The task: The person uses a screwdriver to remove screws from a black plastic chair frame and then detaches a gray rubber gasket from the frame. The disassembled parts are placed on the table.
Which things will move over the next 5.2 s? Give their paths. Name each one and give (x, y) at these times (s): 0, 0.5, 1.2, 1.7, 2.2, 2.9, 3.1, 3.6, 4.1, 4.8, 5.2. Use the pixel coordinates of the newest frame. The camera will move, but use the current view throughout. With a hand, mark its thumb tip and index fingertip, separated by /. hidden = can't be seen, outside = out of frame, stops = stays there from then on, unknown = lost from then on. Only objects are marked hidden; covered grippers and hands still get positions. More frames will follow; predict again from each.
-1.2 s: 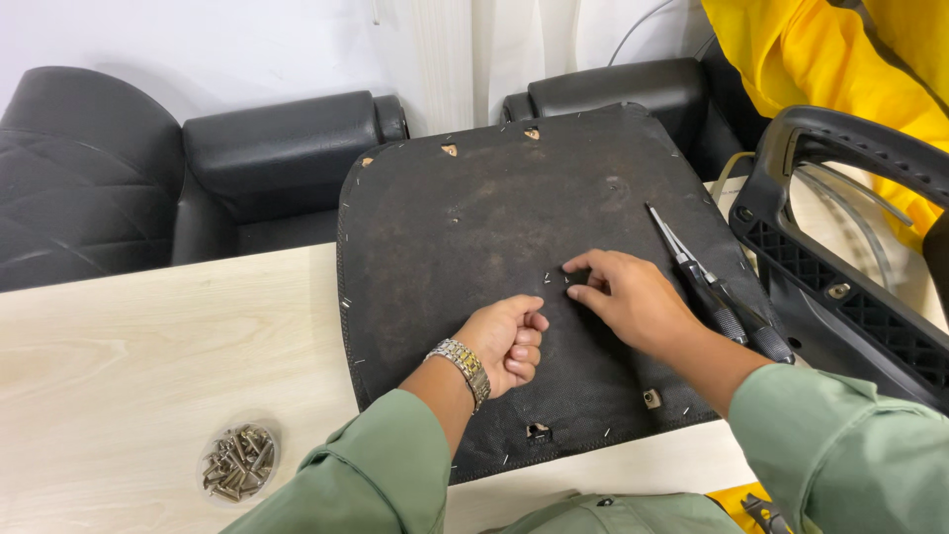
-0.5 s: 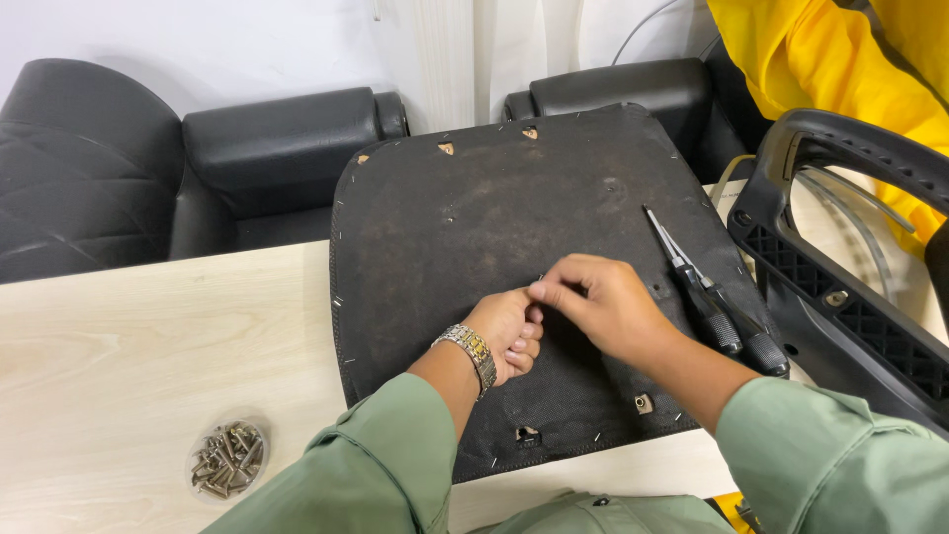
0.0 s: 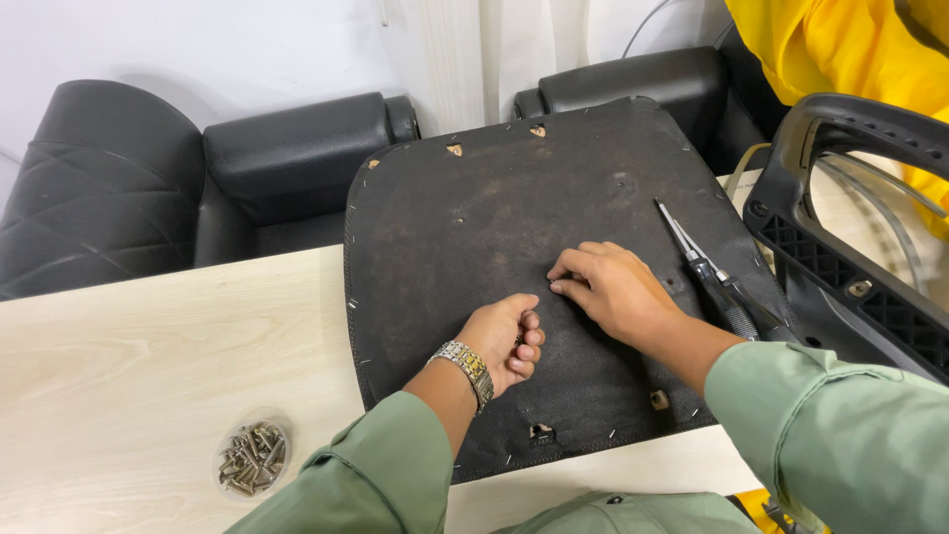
black plastic armrest frame: (860, 289) (860, 289) (860, 289) (860, 289) (860, 289) (860, 289) (860, 289) (860, 289) (856, 266) (850, 287) (841, 288)
small metal staples: (550, 282) (527, 326) hidden hidden hidden hidden hidden hidden hidden hidden hidden
left hand: (533, 297)/(526, 321) (533, 297)/(543, 318) (443, 333)/(430, 363) (405, 344)/(392, 371) (240, 402)/(264, 415) (275, 394)/(277, 405) (274, 395)/(273, 418) (331, 335)/(335, 339) (628, 291)/(615, 292) (717, 281)/(699, 286) (671, 308)/(662, 311)
right hand: (559, 288)/(559, 277) (535, 335)/(532, 327) (573, 403)/(576, 321) (555, 392)/(538, 349) (511, 388)/(493, 372) (504, 373)/(494, 361) (508, 373)/(496, 359) (579, 351)/(563, 343) (850, 310)/(867, 272) (854, 329)/(865, 303) (851, 343)/(870, 280)

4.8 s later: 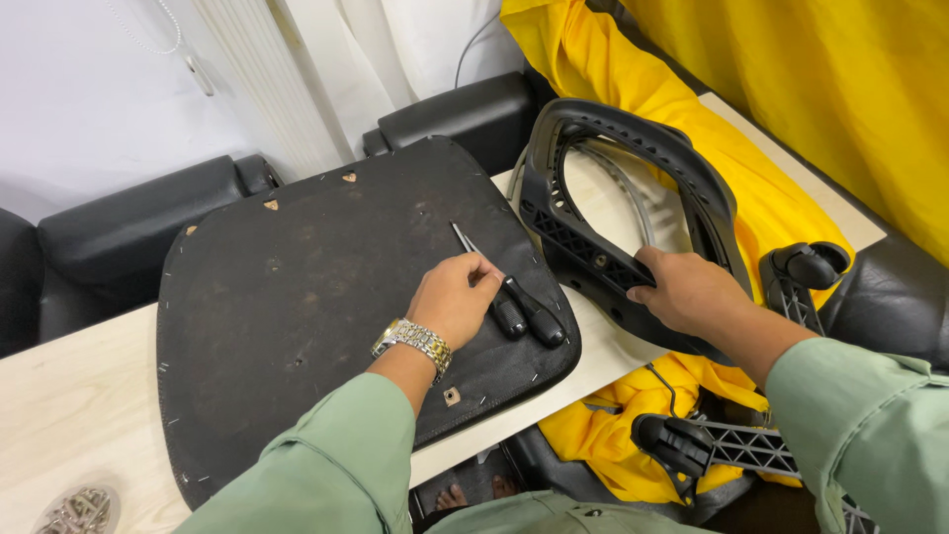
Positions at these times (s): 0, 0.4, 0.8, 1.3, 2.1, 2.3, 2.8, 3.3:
black plastic armrest frame: (601, 263) (596, 264) (579, 276) stops
left hand: (498, 276)/(493, 283) (473, 308)/(472, 311) (493, 292)/(489, 283) (521, 321)/(512, 266) (532, 332)/(516, 275) (533, 334)/(519, 277) (530, 333)/(510, 277) (531, 334)/(511, 277)
right hand: (632, 296)/(642, 272) (630, 309)/(637, 252) (641, 328)/(656, 270) (659, 367)/(683, 305) (657, 378)/(679, 314) (657, 378)/(678, 313) (657, 377)/(676, 311) (652, 380)/(667, 315)

